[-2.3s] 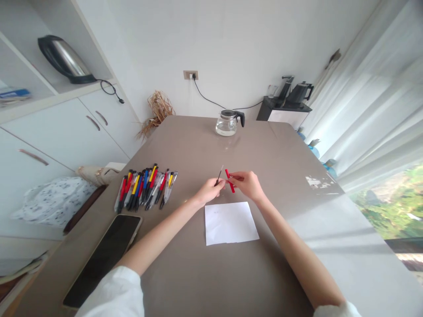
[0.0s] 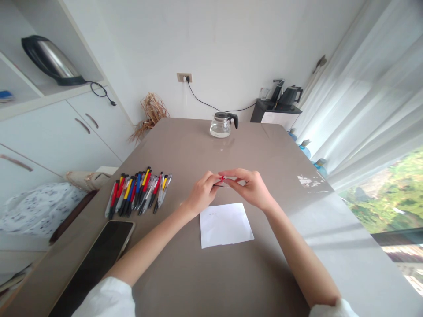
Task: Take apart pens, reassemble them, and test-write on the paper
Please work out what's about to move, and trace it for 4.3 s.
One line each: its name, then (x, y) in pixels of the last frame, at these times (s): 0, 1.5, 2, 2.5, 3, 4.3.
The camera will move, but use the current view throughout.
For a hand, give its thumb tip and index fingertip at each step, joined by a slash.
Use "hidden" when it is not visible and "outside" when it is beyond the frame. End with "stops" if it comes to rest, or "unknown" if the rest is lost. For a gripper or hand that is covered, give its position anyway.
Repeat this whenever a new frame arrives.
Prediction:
red pen barrel: (222, 179) (210, 181) (212, 179) (212, 179) (212, 177) (222, 179)
pen refill with black grip: (219, 186) (208, 175) (209, 175) (209, 174) (209, 173) (218, 179)
left hand: (218, 184)/(222, 181) (214, 178)/(214, 181) (214, 177)/(217, 181) (214, 177)/(217, 180) (216, 175)/(219, 177) (225, 184)/(228, 187)
right hand: (230, 180)/(220, 175) (224, 183)/(221, 184) (219, 185)/(216, 186) (220, 185)/(218, 185) (220, 181)/(219, 180) (230, 175)/(224, 171)

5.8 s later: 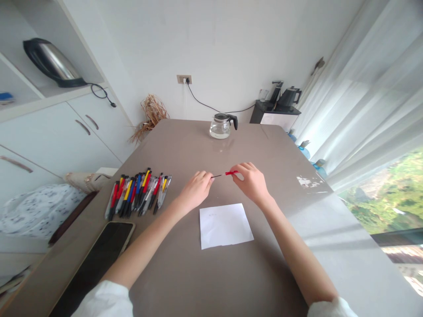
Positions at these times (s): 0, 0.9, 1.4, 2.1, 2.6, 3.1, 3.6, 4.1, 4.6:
red pen barrel: (233, 173) (222, 181) (228, 179) stops
left hand: (213, 180)/(214, 181) (217, 185)/(218, 182) (216, 182)/(217, 185) (216, 181)/(216, 187) (220, 187)/(217, 183) (217, 183)/(218, 187) (219, 183)/(218, 185) (219, 183)/(218, 183) (215, 181)/(216, 186)
right hand: (236, 175)/(231, 173) (225, 180)/(220, 181) (235, 181)/(231, 177) (239, 175)/(233, 174) (239, 181)/(237, 182) (239, 182)/(237, 179) (237, 181)/(236, 178) (236, 175)/(238, 183) (235, 178)/(235, 183)

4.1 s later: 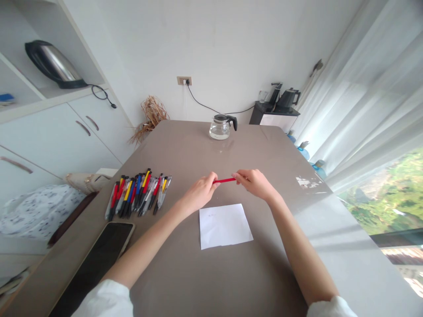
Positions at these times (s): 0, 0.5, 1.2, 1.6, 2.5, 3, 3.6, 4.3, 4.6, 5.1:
black pen cap with clip: hidden hidden hidden hidden (241, 185) (237, 181) (237, 182) (236, 177) stops
right hand: (236, 176)/(238, 184) (234, 178)/(235, 184) (235, 180)/(234, 180) (236, 177)/(237, 184) (246, 189)/(246, 187) (242, 184)/(241, 182) (242, 183)/(241, 182) (241, 180)/(238, 178) stops

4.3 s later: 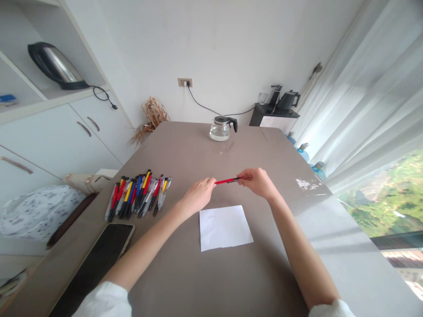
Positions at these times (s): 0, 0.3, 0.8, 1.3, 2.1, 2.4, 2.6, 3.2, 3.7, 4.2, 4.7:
red pen barrel: (226, 180) (226, 181) (227, 182) (226, 182) (227, 177) (234, 180) (248, 175) (239, 212) (237, 204) stops
black pen cap with clip: (237, 179) (236, 179) (236, 179) (236, 180) (238, 170) (244, 174) (260, 180) (255, 214) (250, 197) stops
left hand: (215, 186)/(216, 188) (214, 186)/(215, 189) (214, 187)/(215, 190) (216, 187)/(215, 191) (220, 186)/(221, 187) (221, 193)/(221, 187) (213, 203)/(211, 202) (211, 211)/(207, 210) stops
right hand: (241, 181)/(238, 180) (241, 182)/(237, 180) (240, 182)/(236, 181) (239, 182)/(234, 182) (228, 179)/(228, 176) (226, 178)/(221, 185) (237, 173)/(232, 170) (219, 210)/(223, 211) (221, 208)/(227, 213) stops

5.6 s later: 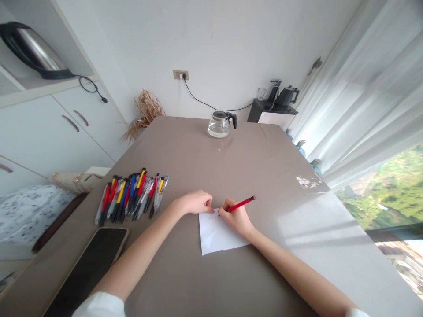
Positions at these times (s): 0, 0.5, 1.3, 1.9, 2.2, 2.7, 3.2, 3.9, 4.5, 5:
red pen barrel: (239, 205) (239, 205) (238, 204) (239, 203) (239, 203) (240, 204) (240, 204) (240, 203) (239, 217) (241, 191)
black pen cap with clip: (252, 198) (251, 197) (251, 197) (251, 196) (253, 196) (252, 196) (253, 197) (252, 197) (249, 237) (231, 202)
right hand: (223, 210)/(229, 214) (223, 211)/(230, 215) (224, 211)/(230, 214) (225, 210)/(230, 213) (223, 209)/(230, 213) (225, 210)/(230, 214) (224, 210)/(230, 214) (226, 209)/(232, 213) (229, 201)/(227, 196) (251, 186)/(251, 181)

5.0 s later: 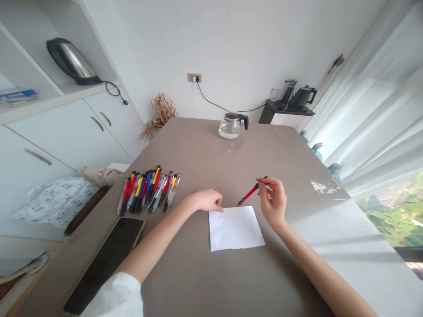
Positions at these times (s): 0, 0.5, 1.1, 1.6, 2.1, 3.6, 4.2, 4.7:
red pen barrel: (252, 191) (244, 195) (244, 196) (244, 196) (255, 192) (296, 191) stops
black pen cap with clip: (241, 202) (237, 205) (238, 205) (238, 205) (246, 197) (287, 178) stops
left hand: (224, 212)/(217, 209) (224, 212)/(217, 209) (225, 211)/(217, 208) (225, 211)/(217, 208) (223, 212)/(216, 209) (222, 206)/(215, 206) (179, 182)/(169, 182) (180, 181)/(174, 181)
right hand: (262, 187)/(263, 182) (252, 192)/(253, 181) (250, 194)/(250, 185) (251, 193)/(251, 186) (263, 192)/(266, 185) (304, 204)/(306, 200) (305, 204)/(309, 196) (305, 203)/(308, 196)

